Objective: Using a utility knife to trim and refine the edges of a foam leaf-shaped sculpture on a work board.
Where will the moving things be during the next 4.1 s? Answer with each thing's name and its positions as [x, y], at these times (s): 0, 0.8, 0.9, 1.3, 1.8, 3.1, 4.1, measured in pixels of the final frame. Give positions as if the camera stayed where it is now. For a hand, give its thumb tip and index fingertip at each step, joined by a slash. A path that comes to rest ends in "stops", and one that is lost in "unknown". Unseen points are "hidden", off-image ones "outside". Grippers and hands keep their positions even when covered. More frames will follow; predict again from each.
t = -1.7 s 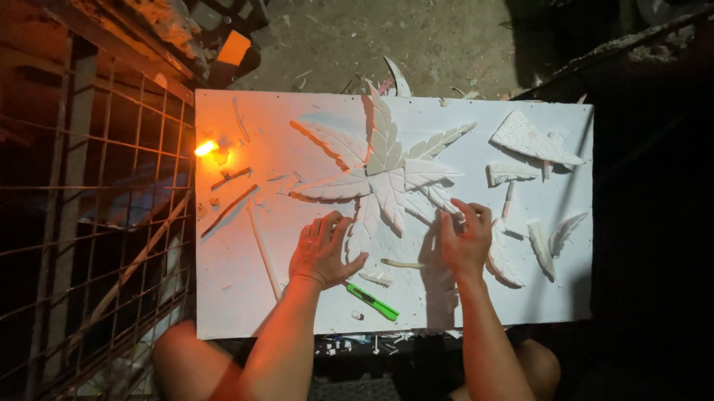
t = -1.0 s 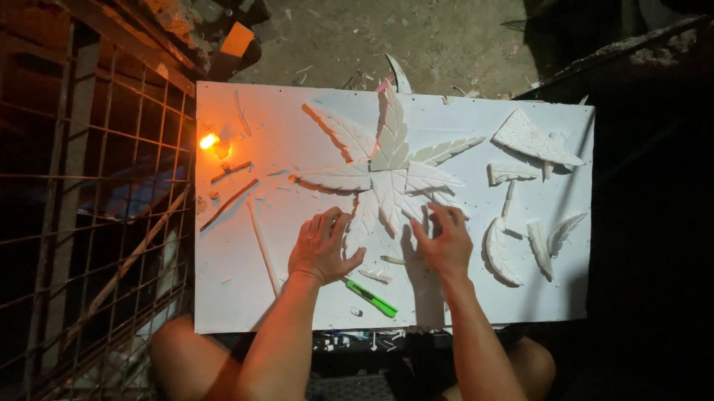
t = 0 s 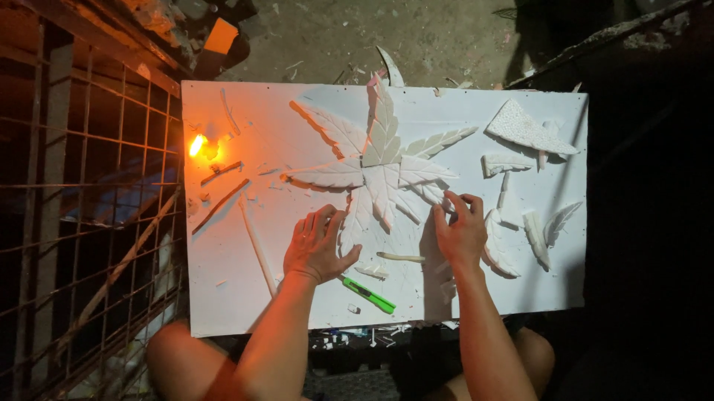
curved triangular foam offcut: [504, 165] [504, 165] [504, 165] [504, 165] [498, 165] [420, 130] [413, 126]
right hand: [436, 208]/[445, 196] [429, 211]/[440, 199] [429, 211]/[440, 198] [456, 205]/[463, 194] [516, 173]/[514, 158] [429, 127]/[441, 99] [410, 109]/[432, 118]

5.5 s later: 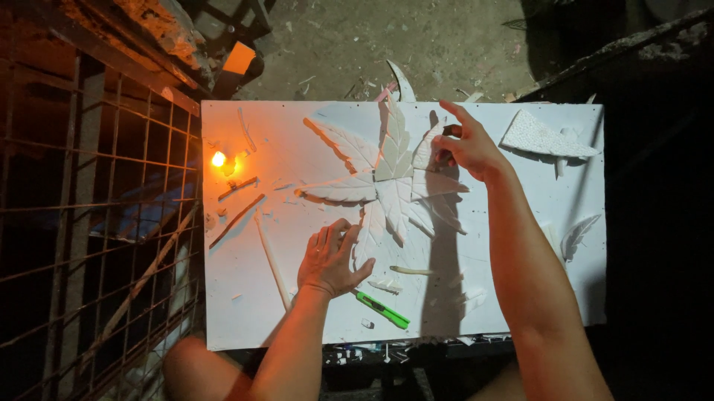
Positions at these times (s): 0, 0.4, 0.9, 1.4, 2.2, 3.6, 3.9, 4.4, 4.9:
curved triangular foam offcut: [425, 148] [425, 148] [424, 148] [425, 147] [428, 144] [495, 216] [489, 211] stops
right hand: [436, 139]/[442, 102] [435, 141]/[444, 102] [438, 136]/[448, 104] [436, 135]/[445, 107] [447, 133]/[453, 117] [512, 195]/[500, 181] [499, 189]/[499, 175] [393, 195]/[394, 162] [393, 201]/[396, 164]

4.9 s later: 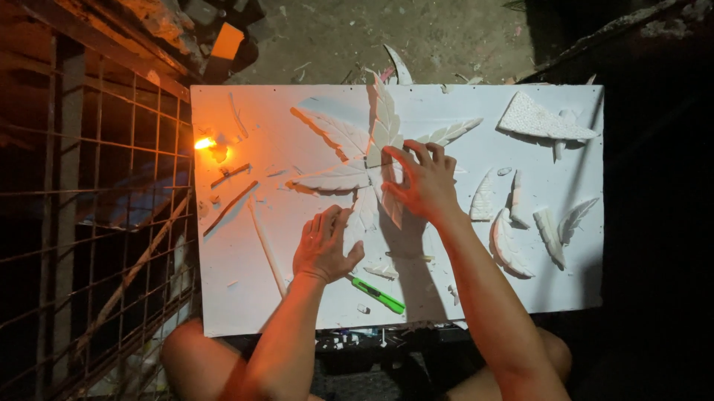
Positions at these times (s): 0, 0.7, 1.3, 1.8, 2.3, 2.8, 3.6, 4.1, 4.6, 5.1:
short glue stick: [409, 256] [409, 256] [407, 256] [423, 254] [267, 177] [218, 160] [220, 159] [217, 158] [393, 181] [400, 217]
left hand: [360, 245]/[349, 211] [364, 242]/[349, 212] [361, 239]/[346, 213] [358, 241]/[344, 216] [344, 246]/[342, 220] [334, 245]/[330, 221] [309, 269]/[303, 249] [342, 234]/[334, 215] [349, 241]/[346, 217] [351, 241]/[349, 217]
right hand: [385, 189]/[387, 151] [382, 187]/[388, 153] [411, 268]/[413, 254] [436, 265]/[434, 258] [278, 190]/[280, 187] [221, 168]/[231, 170] [222, 168]/[232, 166] [226, 166]/[235, 167] [408, 192]/[399, 183] [405, 219]/[401, 219]

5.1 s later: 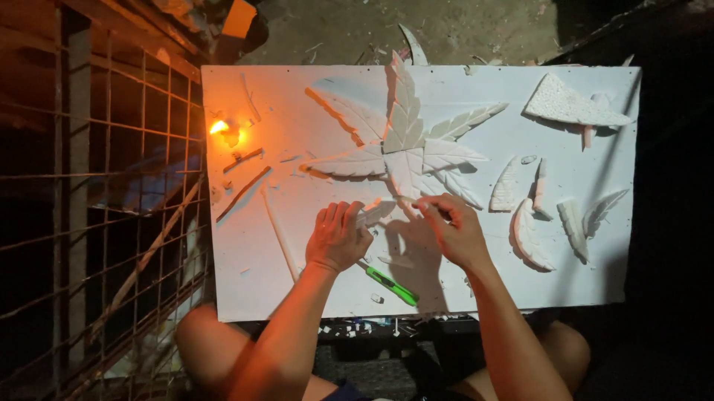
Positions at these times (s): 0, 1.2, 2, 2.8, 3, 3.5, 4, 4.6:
short glue stick: [415, 203] [409, 200] [401, 200] [431, 184] [442, 206] [434, 244] [439, 247] [439, 247]
left hand: [363, 227]/[361, 202] [370, 224]/[360, 211] [372, 224]/[360, 212] [375, 227]/[362, 208] [377, 227]/[365, 196] [376, 216]/[364, 190] [380, 211]/[364, 190] [379, 209]/[363, 190]
right hand: [420, 205]/[416, 205] [421, 202]/[419, 200] [416, 196]/[413, 198] [439, 191]/[441, 186] [456, 221]/[456, 216] [435, 246]/[437, 239] [414, 190]/[421, 170] [380, 183]/[402, 151]

